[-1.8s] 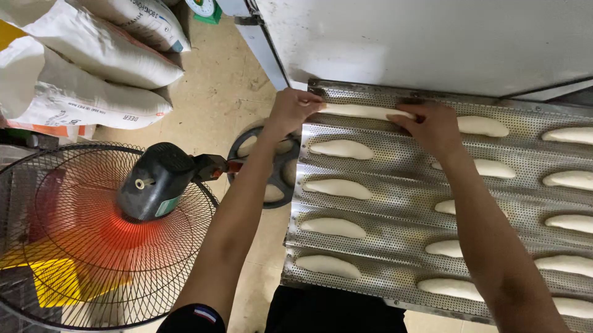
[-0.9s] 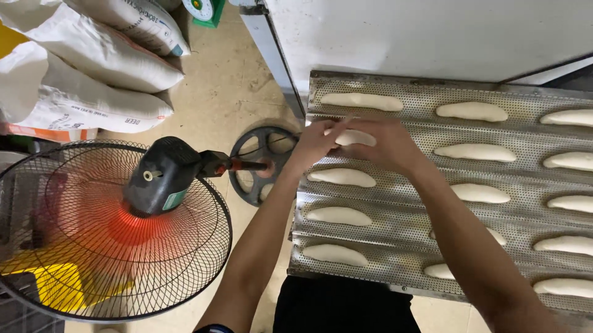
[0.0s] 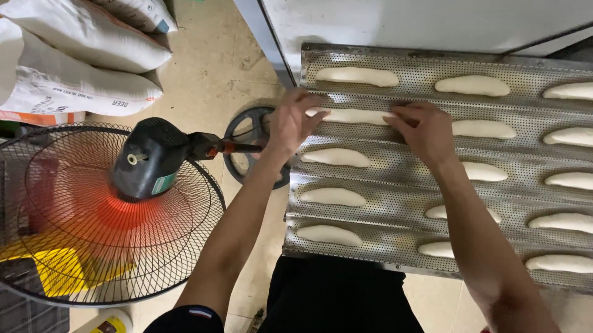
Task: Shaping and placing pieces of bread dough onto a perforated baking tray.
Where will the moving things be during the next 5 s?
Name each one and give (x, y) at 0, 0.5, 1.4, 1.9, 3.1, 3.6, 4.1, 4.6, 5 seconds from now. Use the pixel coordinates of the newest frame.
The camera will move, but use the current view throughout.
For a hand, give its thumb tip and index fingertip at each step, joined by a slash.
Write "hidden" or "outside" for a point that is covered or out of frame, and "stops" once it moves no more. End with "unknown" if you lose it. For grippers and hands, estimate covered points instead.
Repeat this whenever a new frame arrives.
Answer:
oblong dough piece: (336, 157) (334, 158) (356, 163) (348, 149) stops
oblong dough piece: (333, 196) (333, 196) (333, 196) (333, 196) (343, 207) (341, 189) stops
oblong dough piece: (329, 235) (329, 235) (329, 235) (329, 235) (329, 235) (320, 236) (333, 239) (339, 241) (340, 243)
left hand: (325, 116)/(321, 105) (310, 141)/(311, 134) (336, 161)/(335, 154) (320, 177)/(314, 166) (319, 203)/(314, 197) (316, 228)/(318, 219) (331, 248)/(326, 234) (312, 239)/(314, 227) (305, 238)/(304, 230)
right hand: (387, 120)/(394, 110) (316, 161)/(310, 151) (384, 177)/(386, 161) (347, 210)/(343, 197) (375, 222)/(380, 207) (324, 255)/(320, 237) (343, 259)/(345, 238) (362, 257)/(365, 241) (369, 255)/(375, 241)

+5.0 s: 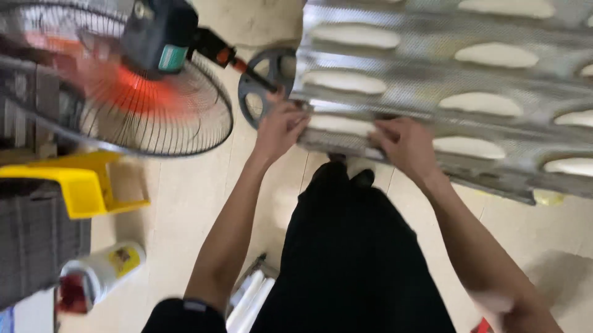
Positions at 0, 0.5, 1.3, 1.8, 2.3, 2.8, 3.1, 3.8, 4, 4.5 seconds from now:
oblong dough piece: (341, 125) (335, 103) stops
oblong dough piece: (506, 6) (506, 6) (506, 6) (506, 6) outside outside outside outside stops
oblong dough piece: (496, 56) (496, 56) (496, 56) (496, 56) (496, 56) (496, 56) (496, 56) (496, 56) (472, 35) outside
left hand: (307, 123)/(306, 116) outside outside outside outside outside outside outside outside outside
right hand: (371, 135)/(378, 124) outside outside outside outside outside outside (525, 2)/outside (505, 16)/(489, 9) outside

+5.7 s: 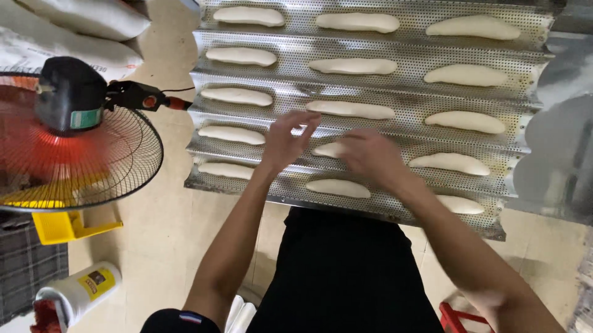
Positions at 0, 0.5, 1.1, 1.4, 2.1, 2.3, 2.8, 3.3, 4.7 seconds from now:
oblong dough piece: (334, 150) (344, 160) (339, 158) (333, 160) (325, 139) stops
oblong dough piece: (338, 188) (338, 188) (338, 188) (338, 188) (327, 190) (322, 184) (316, 181) (321, 175) (321, 175)
oblong dough piece: (473, 27) (473, 27) (473, 27) (473, 27) (473, 27) (473, 27) (473, 27) (473, 27) (492, 17)
left hand: (317, 123)/(319, 115) (342, 154)/(339, 146) (315, 151)/(319, 142) (303, 156)/(304, 148) (321, 190)/(319, 180) (319, 193)/(320, 179) (288, 178)/(287, 168) (323, 138)/(323, 131) (459, 6)/(438, 16)
right hand: (342, 156)/(337, 142) (349, 173)/(348, 150) (364, 171)/(366, 156) (363, 172)/(367, 161) (329, 207)/(331, 184) (330, 200)/(333, 181) (342, 195)/(346, 182) (414, 114)/(414, 105) (522, 32)/(532, 3)

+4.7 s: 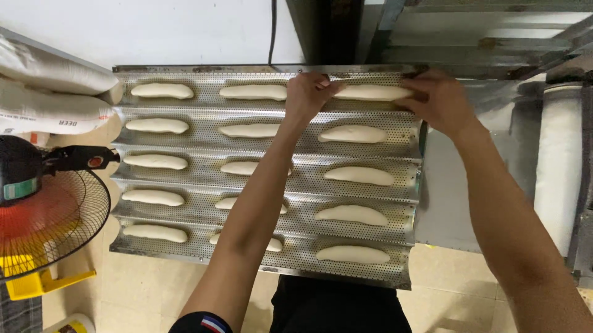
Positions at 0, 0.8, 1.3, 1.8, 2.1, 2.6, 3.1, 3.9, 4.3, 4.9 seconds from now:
oblong dough piece: (352, 134) (360, 131) (368, 127) (356, 129) stops
oblong dough piece: (359, 175) (359, 175) (359, 175) (359, 175) (345, 168) (359, 163) (355, 175) (343, 198) stops
oblong dough piece: (351, 215) (351, 215) (351, 215) (351, 215) (351, 215) (351, 215) (351, 215) (355, 208) (353, 201) (354, 208)
left hand: (342, 85)/(330, 91) (358, 131)/(353, 121) (330, 123)/(334, 116) (325, 130)/(325, 121) (340, 154)/(344, 151) (356, 170)/(354, 156) (322, 171)/(315, 168) (339, 207)/(343, 201) (342, 209)/(344, 194) (323, 208)/(304, 212)
right hand: (399, 105)/(403, 80) (369, 147)/(370, 121) (399, 131)/(402, 120) (380, 147)/(380, 137) (339, 176)/(335, 169) (382, 181)/(380, 162) (393, 179)/(395, 167) (347, 230)/(344, 205) (371, 221)/(367, 199) (385, 224)/(387, 209)

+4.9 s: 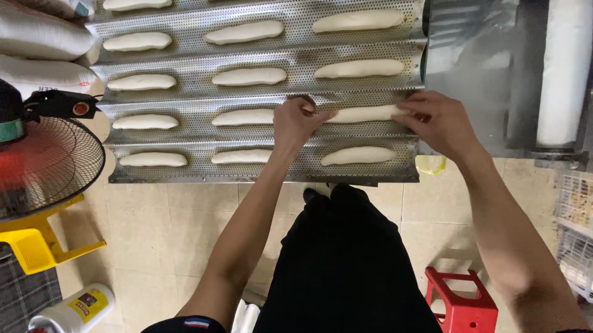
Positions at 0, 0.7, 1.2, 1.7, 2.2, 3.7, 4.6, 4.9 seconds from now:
oblong dough piece: (358, 155) (364, 148) (370, 141) (357, 148) hidden hidden hidden hidden
perforated metal baking tray: hidden hidden hidden hidden outside outside (282, 140) (284, 122)
oblong dough piece: hidden hidden hidden hidden hidden hidden (95, 114) (107, 82)
oblong dough piece: hidden hidden hidden hidden hidden hidden (145, 101) (150, 84)
oblong dough piece: hidden hidden hidden hidden hidden hidden (149, 138) (154, 121)
oblong dough piece: hidden hidden hidden hidden hidden hidden (163, 172) (166, 155)
left hand: (333, 115)/(313, 124) (356, 144)/(352, 141) (344, 136)/(350, 132) (324, 148)/(310, 147) (183, 274)/(202, 259) outside (168, 253)/(186, 240) (172, 221)/(191, 216)
right hand: (398, 119)/(399, 105) (374, 161)/(363, 139) (393, 146)/(388, 133) (393, 150)/(390, 135) (221, 222)/(207, 214) (181, 299)/(185, 295) (448, 110)/(444, 123) (435, 92)/(440, 105)

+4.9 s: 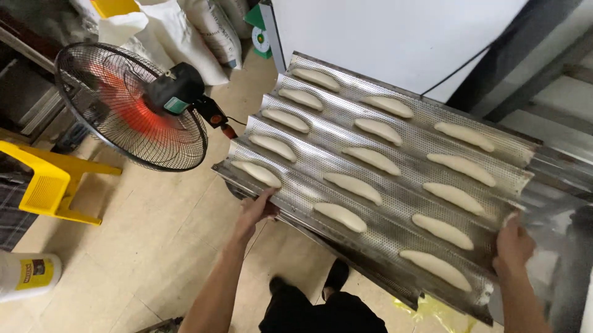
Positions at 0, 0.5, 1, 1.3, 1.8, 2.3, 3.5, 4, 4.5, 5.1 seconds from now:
perforated metal baking tray: (375, 176) (367, 185) stops
oblong dough piece: (316, 79) (309, 73) (300, 79) (314, 82) (312, 83) (317, 88) stops
left hand: (271, 189)/(278, 197) (265, 137)/(274, 146) (305, 69)/(308, 71) (315, 86)/(316, 88) (306, 75)/(308, 81) (288, 82)/(292, 87) (288, 96)/(276, 97) (282, 109)/(284, 124) (279, 110)/(284, 113) (267, 123)/(269, 125)
right hand: (516, 212)/(511, 227) (369, 128)/(373, 123) (307, 88)/(305, 85) (319, 95)/(326, 86) (319, 96)/(325, 85) (287, 102)/(286, 97) (309, 111)/(316, 105) (275, 127)/(280, 114) (294, 130)/(301, 123) (260, 145)/(264, 138)

